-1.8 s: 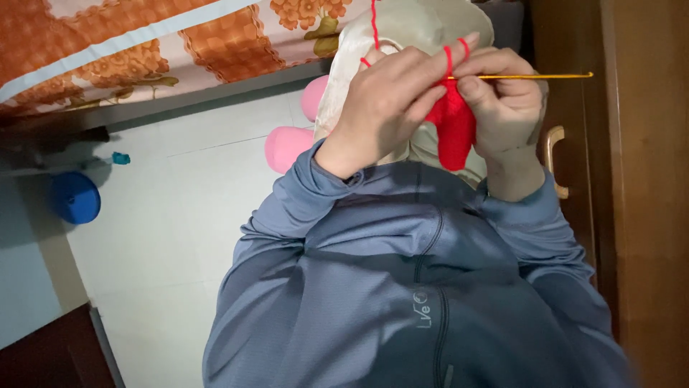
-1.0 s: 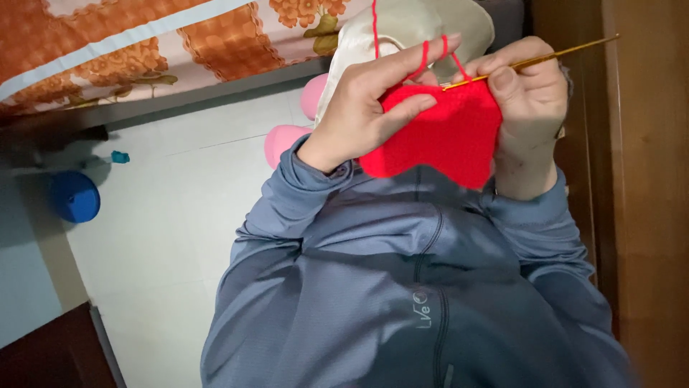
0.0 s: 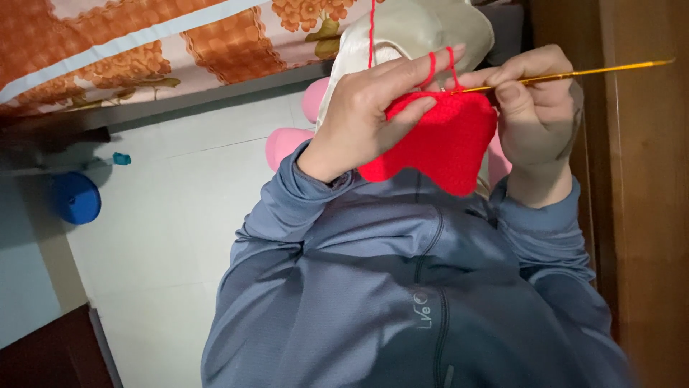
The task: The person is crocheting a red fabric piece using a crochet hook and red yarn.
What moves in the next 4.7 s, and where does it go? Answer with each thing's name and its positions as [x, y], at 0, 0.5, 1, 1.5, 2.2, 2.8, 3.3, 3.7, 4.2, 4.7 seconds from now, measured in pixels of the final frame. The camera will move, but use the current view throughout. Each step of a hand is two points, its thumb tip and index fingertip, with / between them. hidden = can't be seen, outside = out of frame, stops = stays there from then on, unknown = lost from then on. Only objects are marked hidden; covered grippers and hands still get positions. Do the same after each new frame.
red crocheted fabric piece: [439, 138] [442, 125] [436, 114] [428, 126] [447, 128] [453, 137] [442, 134] [446, 127] [457, 127] [457, 126]
gold crochet hook: [560, 75] [539, 105] [486, 126] [512, 146] [524, 100] [528, 88] [511, 112] [516, 85] [519, 90] [520, 75]
red yarn strand: [432, 67] [441, 66] [416, 55] [411, 49] [427, 62] [451, 73] [434, 58] [450, 72] [444, 82] [448, 96]
left hand: [431, 103]/[454, 52] [425, 88]/[459, 48] [442, 94]/[440, 29] [427, 94]/[446, 44] [435, 95]/[451, 46] [437, 102]/[464, 61] [439, 98]/[450, 47] [439, 96]/[466, 54] [449, 93]/[466, 58] [439, 97]/[464, 83]
right hand: [498, 83]/[504, 79] [469, 92]/[475, 88] [455, 84]/[459, 80] [467, 114]/[462, 115] [484, 98]/[483, 86] [482, 96]/[475, 84] [462, 96]/[463, 80] [479, 87]/[474, 72] [492, 79]/[494, 59] [494, 74]/[490, 54]

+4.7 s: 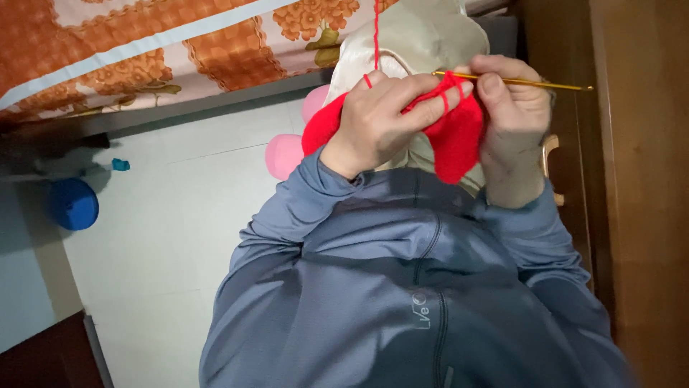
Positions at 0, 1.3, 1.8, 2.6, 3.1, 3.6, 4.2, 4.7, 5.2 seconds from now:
red crocheted fabric piece: [452, 129] [457, 116] [448, 119] [448, 127] [453, 130] [458, 129] [446, 126] stops
gold crochet hook: [512, 81] [523, 102] [512, 105] [505, 107] [501, 84] [502, 84] [496, 87] [498, 91] [493, 88]
red yarn strand: [444, 100] [415, 75] [379, 56] [409, 65] [419, 110] [433, 94] [405, 109] [416, 85] [418, 71]
left hand: [435, 102]/[458, 88] [425, 84]/[422, 77] [384, 83]/[418, 56] [440, 101]/[427, 35] [431, 102]/[448, 85] [439, 119]/[441, 94] [444, 130]/[432, 61] [430, 98]/[451, 89] [427, 85]/[434, 55]
right hand: [488, 80]/[483, 61] [496, 89]/[491, 74] [482, 96]/[475, 82] [477, 101]/[468, 84] [498, 79]/[481, 57] [499, 79]/[483, 60] [492, 86]/[473, 70] [488, 88]/[472, 73] [487, 86]/[472, 68]

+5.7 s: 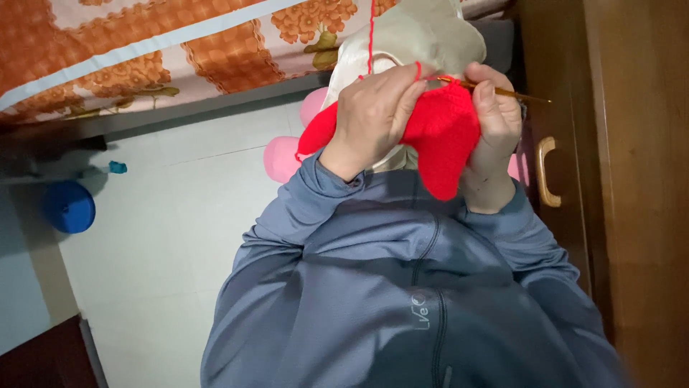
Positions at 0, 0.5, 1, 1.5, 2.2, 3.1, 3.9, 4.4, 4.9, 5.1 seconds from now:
red crocheted fabric piece: [439, 131] [437, 127] [438, 127] [431, 140] [427, 148] [425, 149] [415, 157] [404, 168] [429, 135] [432, 135]
gold crochet hook: [493, 89] [511, 104] [502, 107] [499, 92] [508, 102] [523, 108] [519, 133] [536, 143] [511, 102] [504, 103]
red yarn strand: [418, 71] [410, 71] [419, 83] [408, 71] [419, 60] [406, 50] [411, 56] [426, 65] [435, 47] [436, 48]
left hand: [421, 81]/[423, 68] [416, 80]/[415, 83] [428, 90]/[419, 90] [416, 88]/[419, 92] [431, 120]/[430, 53] [420, 118]/[422, 30] [416, 125]/[435, 41] [411, 137]/[450, 59] [425, 97]/[445, 29] [427, 95]/[446, 31]
right hand: [486, 88]/[473, 71] [486, 99]/[481, 80] [473, 93]/[468, 77] [487, 92]/[469, 81] [477, 104]/[469, 96] [482, 107]/[476, 100] [462, 122]/[462, 124] [469, 137]/[468, 143] [470, 101]/[466, 101] [465, 102]/[456, 96]

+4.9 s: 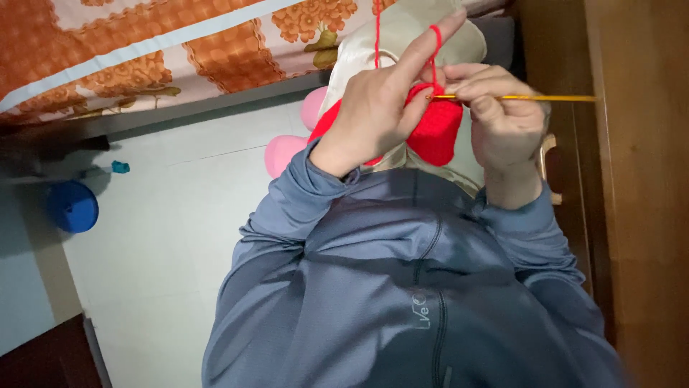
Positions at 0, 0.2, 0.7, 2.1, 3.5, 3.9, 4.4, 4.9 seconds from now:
red crocheted fabric piece: [431, 131] [434, 131] [439, 140] [441, 145] [429, 121] [425, 128] [439, 130] [453, 120]
gold crochet hook: [515, 97] [508, 98] [498, 93] [536, 73] [499, 131] [518, 148] [542, 117] [528, 105]
red yarn strand: [436, 41] [438, 43] [434, 42] [429, 44] [407, 44] [415, 42] [417, 46] [442, 70]
left hand: [426, 93]/[447, 22] [428, 91]/[448, 24] [435, 103]/[439, 26] [421, 113]/[446, 21] [450, 104]/[430, 11] [436, 107]/[450, 30] [427, 97]/[444, 36] [443, 97]/[466, 57]
right hand: [472, 96]/[469, 96] [467, 97]/[458, 91] [473, 100]/[462, 92] [508, 85]/[491, 87] [470, 93]/[470, 85] [473, 115]/[470, 116] [504, 120]/[494, 110] [491, 89]/[491, 75]

